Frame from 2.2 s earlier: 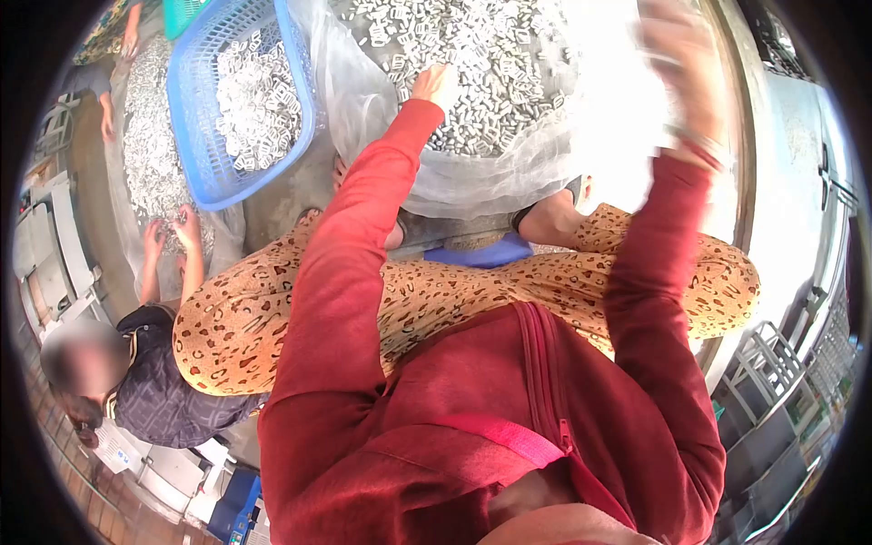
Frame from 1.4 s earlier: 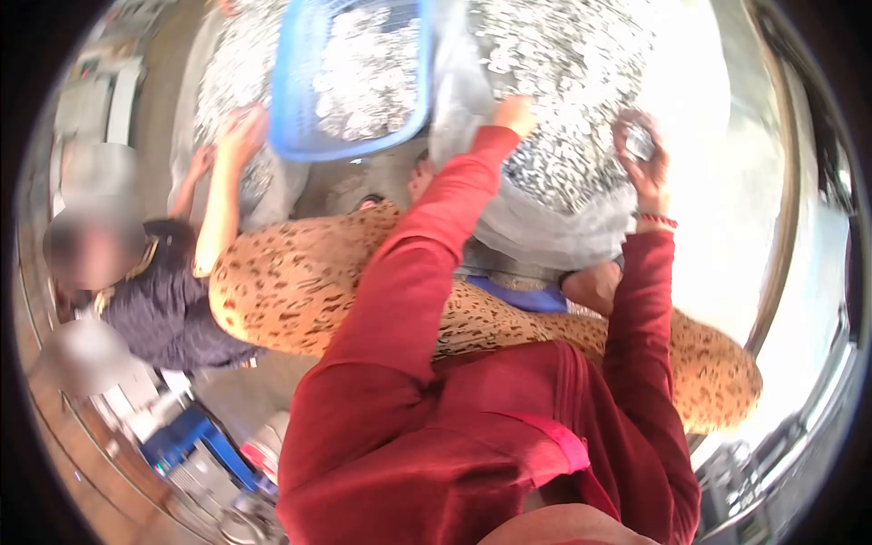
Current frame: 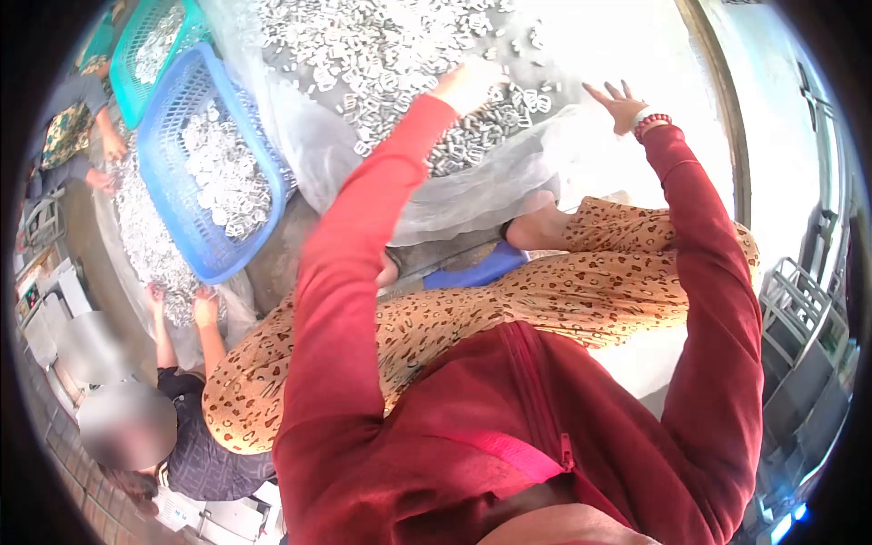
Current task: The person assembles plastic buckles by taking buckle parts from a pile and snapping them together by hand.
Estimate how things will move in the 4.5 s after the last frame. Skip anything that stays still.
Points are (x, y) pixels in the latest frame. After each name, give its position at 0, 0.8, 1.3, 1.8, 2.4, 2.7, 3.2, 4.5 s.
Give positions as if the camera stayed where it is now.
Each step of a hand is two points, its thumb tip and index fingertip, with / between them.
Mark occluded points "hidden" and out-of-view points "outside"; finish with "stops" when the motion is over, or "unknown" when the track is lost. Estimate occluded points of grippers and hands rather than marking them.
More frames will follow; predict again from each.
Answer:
white mesh sheet: (450, 136) (445, 164) (425, 136) stops
handful of silver buckles: hidden (366, 98) (351, 125) (351, 115) (363, 123) (358, 116) (348, 103) (371, 108)
left hand: (478, 89)/(501, 72) (375, 102)/(383, 90) (361, 118)/(362, 105) (347, 112)/(356, 101) (381, 127)/(367, 126) (379, 130)/(364, 121) (338, 86)/(350, 76) (375, 90)/(375, 85)
right hand: (624, 132)/(586, 84) (554, 107)/(542, 101) (443, 156)/(449, 150) (399, 114)/(395, 93) (423, 70)/(415, 66) (445, 68)/(439, 57) (431, 70)/(430, 63) (460, 70)/(456, 70)

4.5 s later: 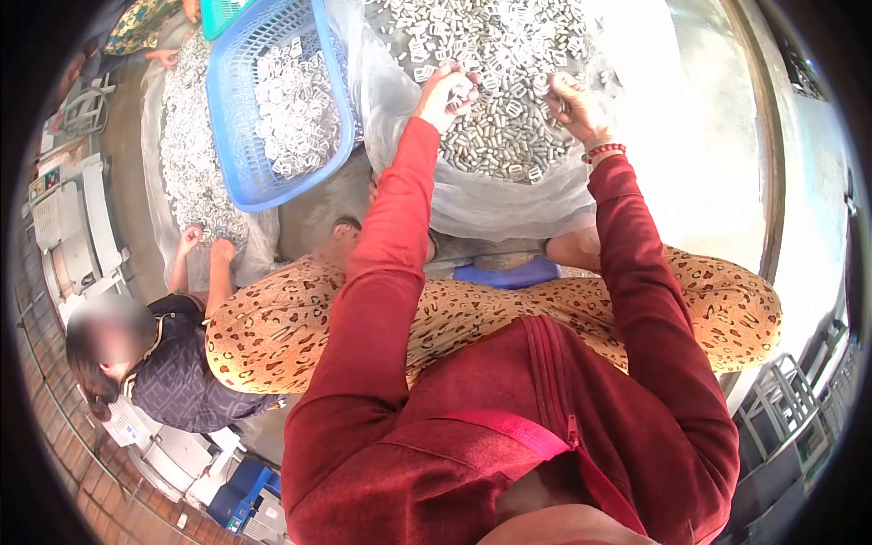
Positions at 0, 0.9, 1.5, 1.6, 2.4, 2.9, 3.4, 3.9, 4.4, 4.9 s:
handful of silver buckles: (461, 93) (486, 119) hidden hidden hidden hidden hidden hidden hidden hidden
handful of silver buckles: hidden hidden hidden hidden (513, 93) (543, 117) (557, 124) (563, 135) (563, 103) (546, 96)
left hand: (470, 78)/(471, 73) (459, 90)/(482, 82) (332, 62)/(335, 59) (447, 97)/(455, 91) (435, 131)/(428, 121) (443, 89)/(446, 81) (514, 172)/(511, 161) (502, 140)/(499, 138) (507, 69)/(504, 76) (498, 111)/(496, 107)
right hand: (554, 85)/(549, 84) (468, 92)/(473, 66) (497, 76)/(489, 50) (497, 83)/(487, 69) (530, 99)/(523, 84) (544, 108)/(531, 101) (550, 113)/(547, 108) (553, 134)/(551, 127) (557, 79)/(537, 64) (554, 78)/(529, 70)

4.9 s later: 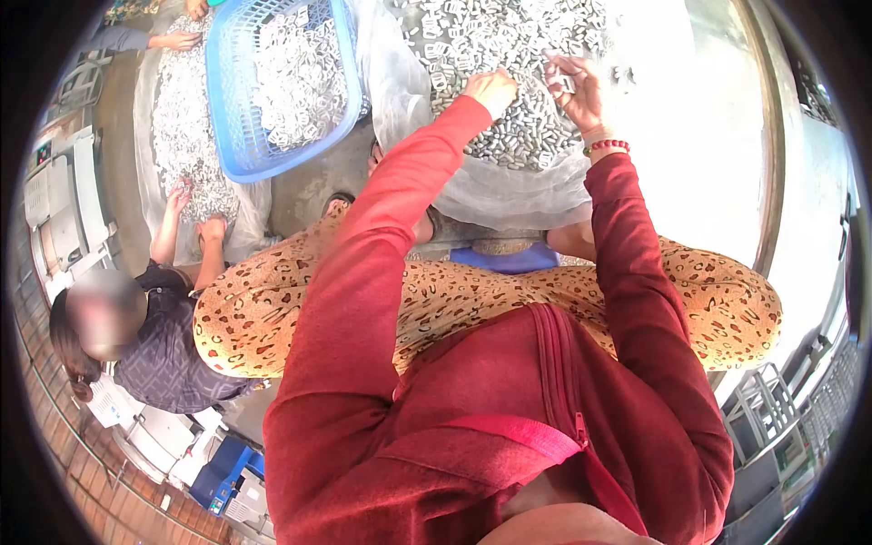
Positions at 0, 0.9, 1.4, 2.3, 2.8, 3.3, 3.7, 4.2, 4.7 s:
handful of silver buckles: (560, 82) (573, 75) (564, 76) (545, 79) (473, 70) (247, 38) hidden hidden hidden
silver plastic buckle: hidden hidden hidden hidden hidden hidden hidden (501, 49) (338, 14)
left hand: (507, 93)/(505, 89) (453, 57)/(441, 58) (373, 40)/(385, 40) (440, 72)/(433, 69) (466, 64)/(481, 59) (229, 34)/(241, 20) (431, 65)/(433, 66) (449, 86)/(448, 78) (260, 60)/(246, 65)
right hand: (570, 65)/(544, 54) (585, 56)/(560, 52) (544, 160)/(551, 151) (539, 60)/(536, 72) (477, 68)/(460, 49) (541, 21)/outside (447, 64)/(439, 61) (507, 50)/(504, 47) (352, 13)/(350, 0)

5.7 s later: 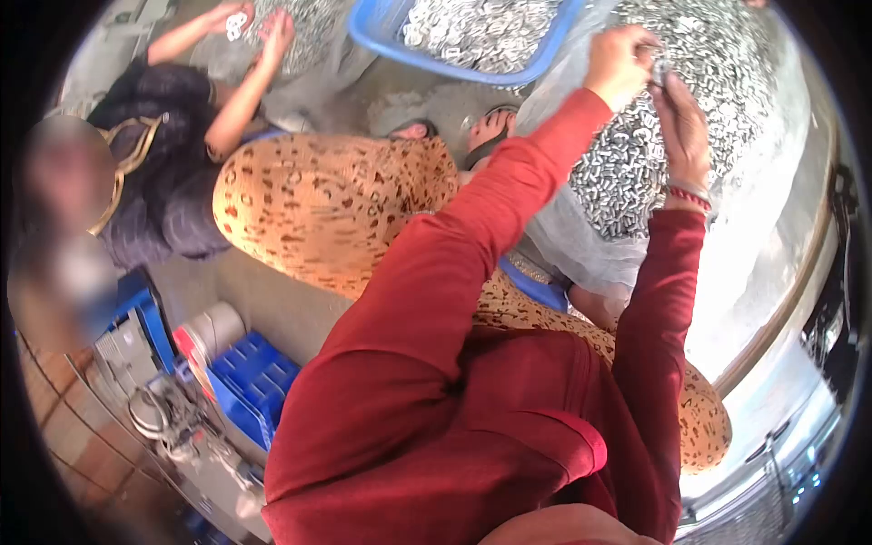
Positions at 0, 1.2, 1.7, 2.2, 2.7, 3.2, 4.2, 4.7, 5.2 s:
white mesh sheet: (661, 163) (661, 163) (661, 163) (661, 163) (661, 163) (661, 163) (661, 163) (647, 183) (687, 222)
silver plastic buckle: hidden hidden hidden hidden (567, 136) (675, 150) (619, 48) hidden hidden
left hand: (648, 55)/(655, 51) outside outside (467, 136)/(448, 129) (565, 154)/(564, 147) (664, 150)/(672, 132) (618, 73)/(622, 72) (618, 152)/(620, 151) (626, 94)/(627, 82)
right hand: (668, 79)/(659, 68) outside outside (611, 69)/(596, 48) (588, 146)/(581, 126) (681, 167)/(680, 151) (696, 161)/(682, 151) (713, 268)/(720, 271) (760, 260)/(763, 251)

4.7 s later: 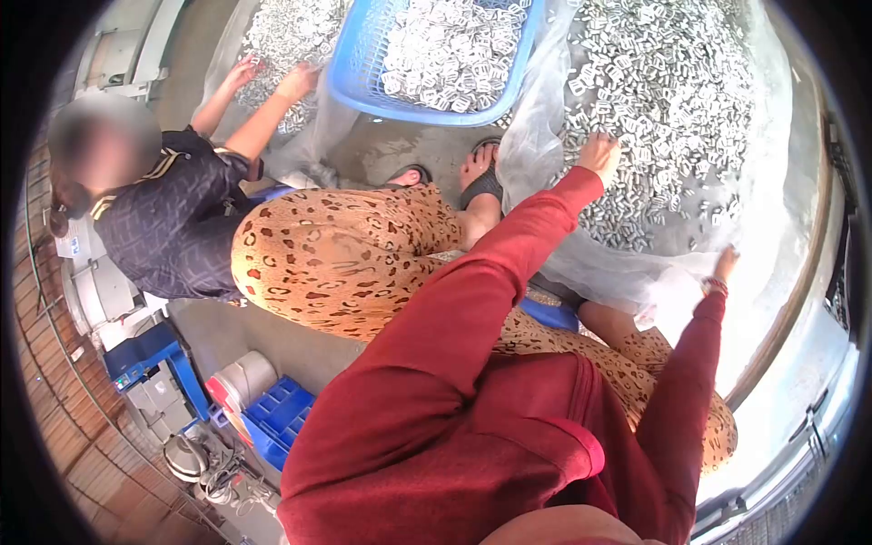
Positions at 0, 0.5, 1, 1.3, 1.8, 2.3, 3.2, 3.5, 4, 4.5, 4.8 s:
white mesh sheet: (647, 177) (677, 195) (677, 195) (677, 195) (677, 195) (677, 195) (677, 195) (677, 195) (616, 183) (638, 187) (638, 187)
handful of silver buckles: hidden hidden hidden hidden (656, 150) (655, 105) (599, 110) (623, 123) hidden hidden hidden
left hand: (612, 152)/(613, 151) (607, 95)/(606, 84) (638, 156)/(638, 140) (614, 148)/(617, 151) (655, 140)/(644, 152) (657, 106)/(654, 99) (606, 91)/(613, 89) (622, 92)/(643, 105) (598, 74)/(610, 60) (628, 119)/(629, 108) (616, 121)/(611, 120)
right hand: (726, 246)/(733, 248) (762, 219)/(764, 211) (679, 197)/(687, 193) (656, 202)/(674, 188) (660, 157)/(656, 152) (668, 121)/(670, 103) (688, 132)/(690, 124) (694, 129)/(695, 114) (740, 226)/(741, 222) (689, 148)/(689, 135) (644, 166)/(640, 156)

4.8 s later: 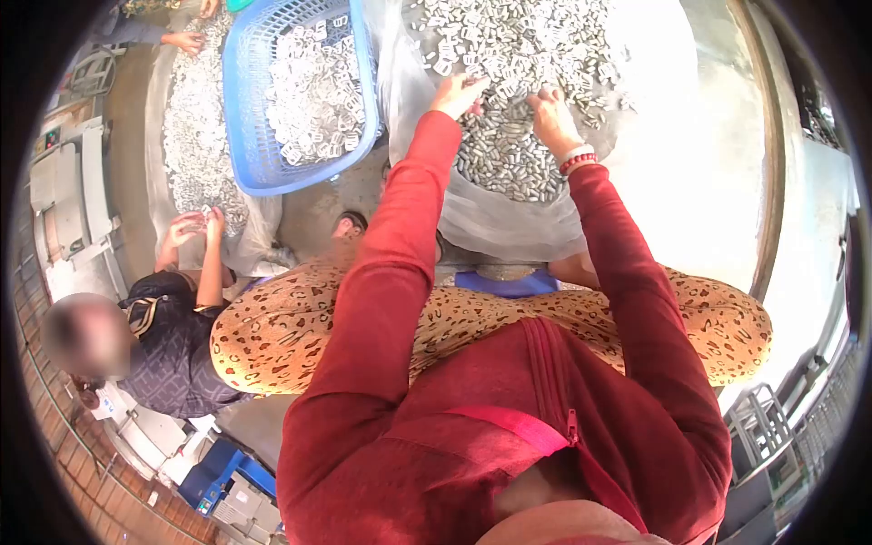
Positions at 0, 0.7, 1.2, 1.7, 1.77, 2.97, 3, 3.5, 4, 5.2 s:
handful of silver buckles: (473, 84) (470, 83) (511, 124) (441, 87) (439, 88) hidden hidden (485, 85) hidden hidden
left hand: (486, 85)/(483, 86) (489, 88)/(480, 84) (519, 133)/(517, 120) (430, 81)/(441, 77) (432, 75)/(444, 73) (493, 111)/(498, 93) (492, 112)/(497, 92) (507, 93)/(512, 84) (245, 89)/(227, 89) (643, 61)/(659, 51)
right hand: (540, 110)/(530, 103) (526, 133)/(523, 116) (551, 114)/(545, 103) (509, 99)/(503, 84) (505, 115)/(500, 104) (524, 116)/(527, 103) (528, 115)/(532, 99) (496, 96)/(504, 72) (550, 102)/(546, 93) (725, 162)/(745, 148)

